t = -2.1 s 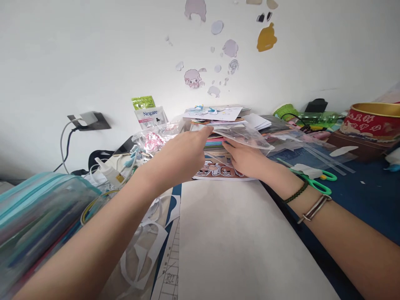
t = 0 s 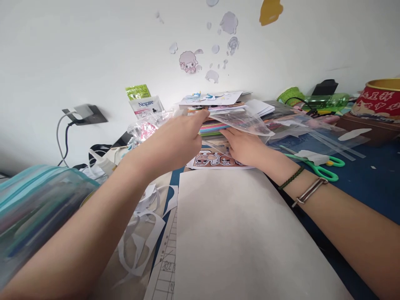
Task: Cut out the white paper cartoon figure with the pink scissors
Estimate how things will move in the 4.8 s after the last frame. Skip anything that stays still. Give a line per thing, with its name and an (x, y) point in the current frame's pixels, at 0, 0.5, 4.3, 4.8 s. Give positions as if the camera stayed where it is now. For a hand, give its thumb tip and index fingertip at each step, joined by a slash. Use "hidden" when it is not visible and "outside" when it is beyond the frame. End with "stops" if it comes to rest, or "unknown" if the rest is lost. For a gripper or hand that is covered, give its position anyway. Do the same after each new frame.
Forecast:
clear plastic zip bag: (236, 120) (235, 121) (224, 130) (224, 130)
right hand: (232, 146)/(221, 133) (232, 147)/(227, 145) unknown

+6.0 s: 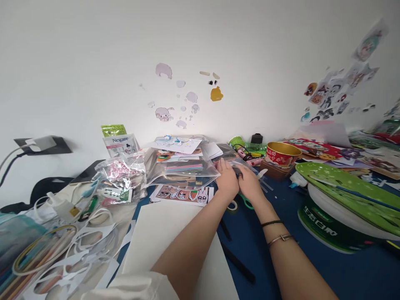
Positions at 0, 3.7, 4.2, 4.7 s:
left hand: (234, 173)/(230, 162) (225, 168)/(222, 153) (228, 169)/(224, 156) (226, 167)/(225, 157)

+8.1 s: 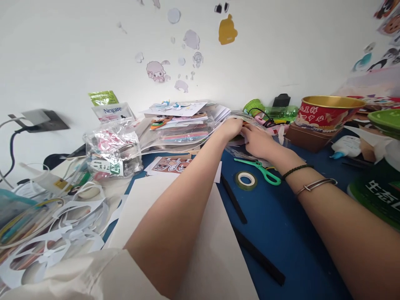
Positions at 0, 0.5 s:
right hand: (248, 140)/(236, 128) (246, 139)/(242, 140)

